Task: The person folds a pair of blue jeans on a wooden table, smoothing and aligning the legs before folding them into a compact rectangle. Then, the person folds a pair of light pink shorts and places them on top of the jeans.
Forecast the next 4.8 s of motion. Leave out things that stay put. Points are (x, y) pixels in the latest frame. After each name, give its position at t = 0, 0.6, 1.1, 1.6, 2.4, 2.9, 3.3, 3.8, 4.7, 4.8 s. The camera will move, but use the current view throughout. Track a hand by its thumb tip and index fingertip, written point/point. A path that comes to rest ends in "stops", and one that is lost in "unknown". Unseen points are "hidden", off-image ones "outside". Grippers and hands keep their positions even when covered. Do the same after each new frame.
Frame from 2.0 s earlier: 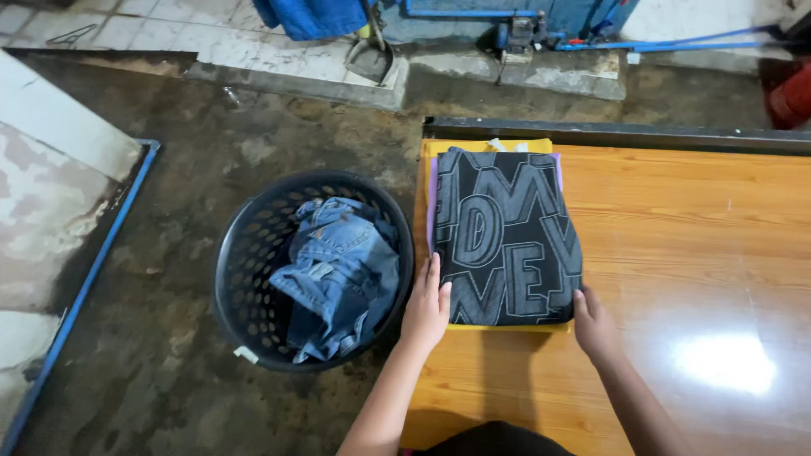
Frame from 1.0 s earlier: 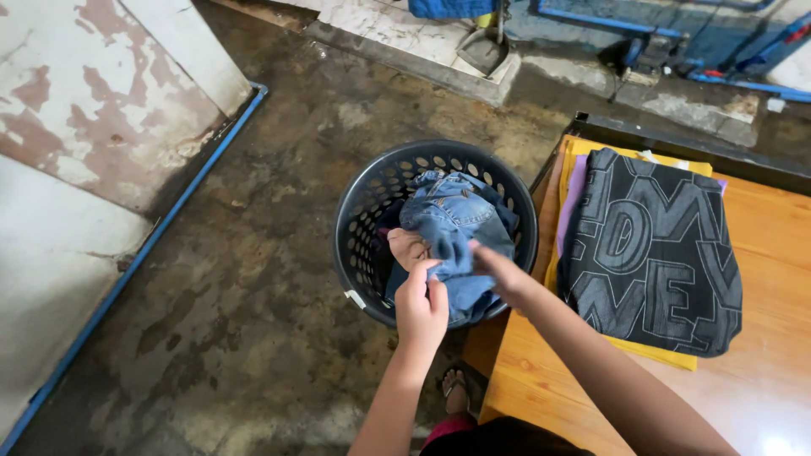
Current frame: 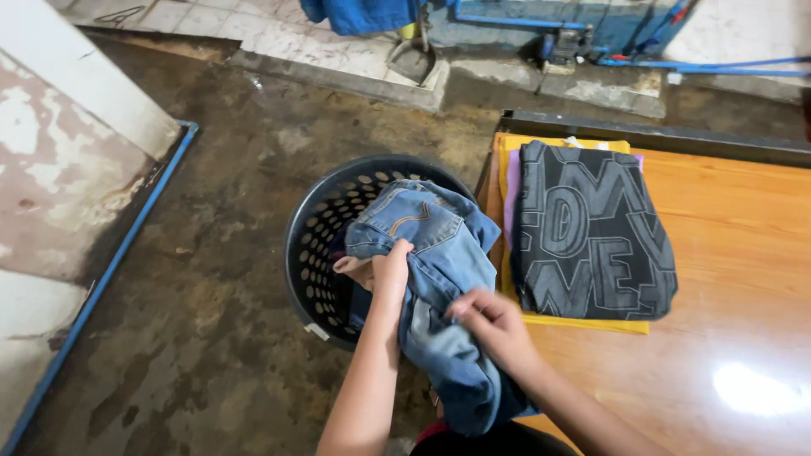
blue jeans: (437, 272) (438, 246) (673, 355) (771, 386) (796, 393) outside outside outside outside outside
left hand: (412, 248)/(392, 258) (407, 209)/(389, 207) (752, 421)/(766, 403) (801, 417)/(801, 380) (734, 401)/(730, 400) outside/(804, 363) outside outside (754, 379)/(755, 357) (759, 381)/(756, 371)
right hand: (453, 306)/(450, 311) (537, 291)/(526, 279) (782, 371)/(756, 360) outside outside outside outside outside outside outside

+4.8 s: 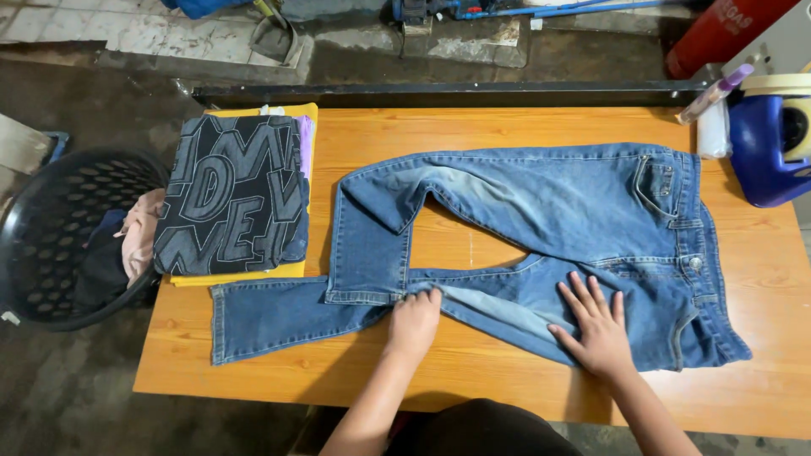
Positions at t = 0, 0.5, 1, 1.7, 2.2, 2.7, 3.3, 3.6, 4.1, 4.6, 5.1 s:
blue jeans: (532, 234) (531, 238) (518, 244) (502, 238) (510, 244) (521, 240) (520, 240) (515, 240) (511, 241) (518, 241) (517, 238)
left hand: (432, 306)/(433, 297) (365, 296)/(322, 294) (346, 295)/(336, 293) (232, 149)/(196, 131) (423, 222)/(414, 191) (441, 207)/(401, 185) (379, 214)/(347, 190) (456, 240)/(442, 209) (376, 231)/(346, 205) (516, 229)/(523, 200) (370, 194)/(341, 173)
right hand: (549, 328)/(558, 284) (574, 292)/(577, 283) (522, 254)/(524, 246) (508, 248)/(511, 247) (464, 222)/(480, 189) (531, 210)/(556, 179) (537, 207)/(555, 178) (498, 204)/(516, 179) (525, 217)/(537, 186) (552, 214)/(582, 189) (561, 202)/(594, 180)

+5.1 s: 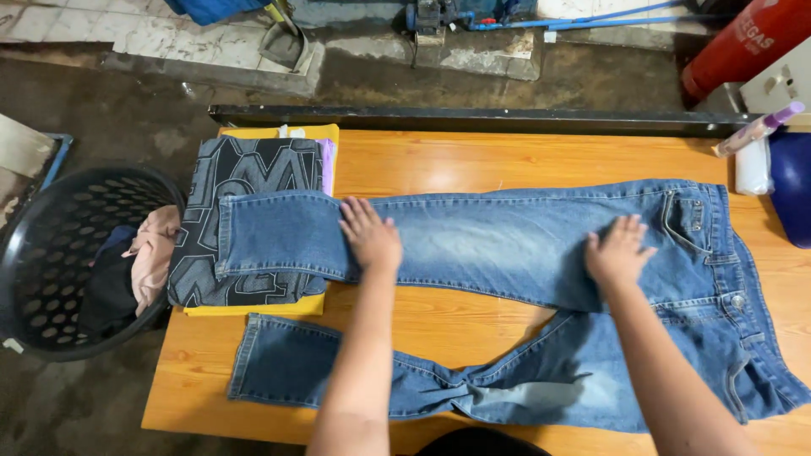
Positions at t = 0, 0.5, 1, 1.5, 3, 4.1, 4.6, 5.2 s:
blue jeans: (545, 272) (543, 278) (547, 287) (543, 304) (496, 261) (506, 290) (497, 286) (507, 277)
left hand: (391, 222)/(362, 199) (405, 252)/(382, 222) (506, 347)/(504, 307) (347, 380)/(333, 370) (220, 223)/(185, 207) (248, 267)/(236, 273) (226, 231)/(226, 224) (266, 238)/(248, 232)
right hand: (589, 235)/(624, 213) (582, 263)/(594, 232) (514, 343)/(524, 304) (511, 349)/(521, 342) (689, 208)/(737, 189) (575, 323)/(581, 306) (544, 244)/(550, 241) (468, 333)/(476, 299)

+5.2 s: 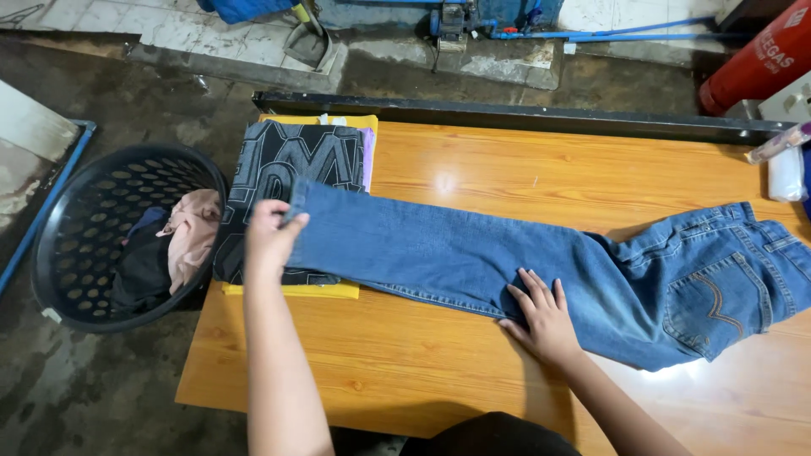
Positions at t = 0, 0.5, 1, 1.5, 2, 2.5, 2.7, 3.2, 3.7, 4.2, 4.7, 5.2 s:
blue jeans: (545, 266) (522, 260) (520, 265) (531, 265) (533, 265) (525, 258) (525, 253) (531, 258) (498, 259) (512, 272) (514, 271) (531, 271)
left hand: (308, 218)/(289, 211) (315, 223)/(291, 207) (489, 289)/(484, 255) (491, 291)/(482, 256) (535, 301)/(538, 265) (537, 332)/(534, 327) (587, 357)/(580, 327) (614, 338)/(582, 313) (626, 332)/(605, 335) (608, 349)/(602, 368) (622, 389)/(623, 377) (512, 327)/(511, 319)
right hand: (500, 321)/(509, 288) (554, 293)/(557, 282) (644, 240)/(627, 213) (652, 209)/(657, 209) (612, 262)/(623, 235) (569, 329)/(574, 313) (591, 298)/(592, 286) (600, 294)/(594, 291) (727, 256)/(764, 251) (776, 233)/(803, 237) (751, 243)/(775, 235) (610, 304)/(629, 267)

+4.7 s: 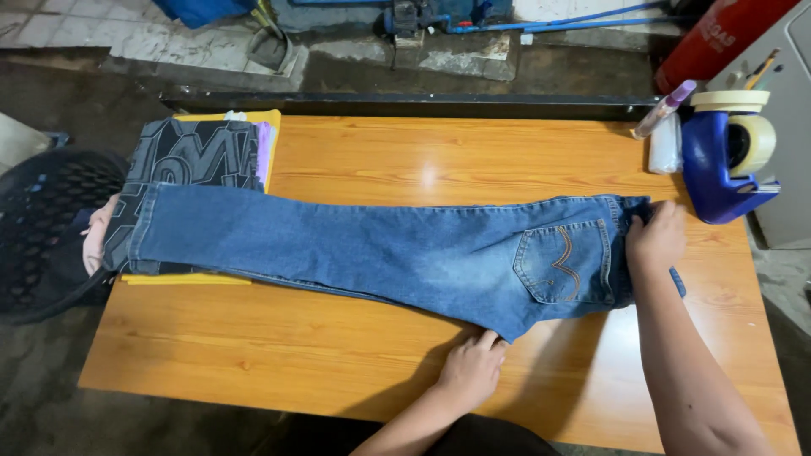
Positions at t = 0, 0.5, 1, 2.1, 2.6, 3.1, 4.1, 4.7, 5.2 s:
blue jeans: (412, 253) (424, 252) (429, 271) (422, 274) (425, 274) (410, 276) (511, 270) (508, 275) (503, 274)
left hand: (500, 360)/(503, 349) (407, 306)/(406, 299) (407, 270)/(416, 256) (384, 278)/(370, 239) (352, 289)/(344, 258) (226, 279)/(225, 287) (443, 315)/(444, 281) (407, 279)/(416, 249) (386, 264)/(368, 229)
right hand: (636, 217)/(655, 207) (496, 280)/(516, 244) (488, 274)/(501, 248) (441, 277)/(446, 242) (432, 278)/(454, 246) (317, 315)/(321, 269) (480, 268)/(493, 251) (421, 275)/(423, 243) (434, 277)/(457, 243)

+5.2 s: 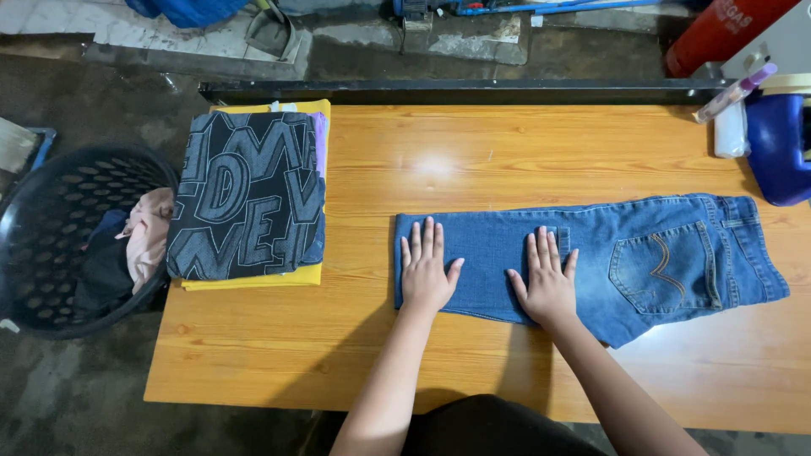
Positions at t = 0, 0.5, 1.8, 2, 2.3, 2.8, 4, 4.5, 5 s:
blue jeans: (589, 266) (588, 270) (549, 271) stops
left hand: (463, 260)/(439, 225) (404, 240)/(391, 231) (405, 256)/(379, 226) (434, 289)/(408, 255) (536, 350)/(534, 306) (557, 372)/(551, 336) (551, 354)/(556, 345) (563, 329)/(563, 322) (590, 342)/(581, 337)
right hand: (509, 271)/(529, 235) (534, 273)/(550, 241) (533, 292)/(532, 257) (549, 348)/(545, 307) (559, 341)/(565, 334) (554, 328)/(559, 321) (582, 351)/(579, 337) (581, 314)/(580, 313) (593, 324)/(592, 319)

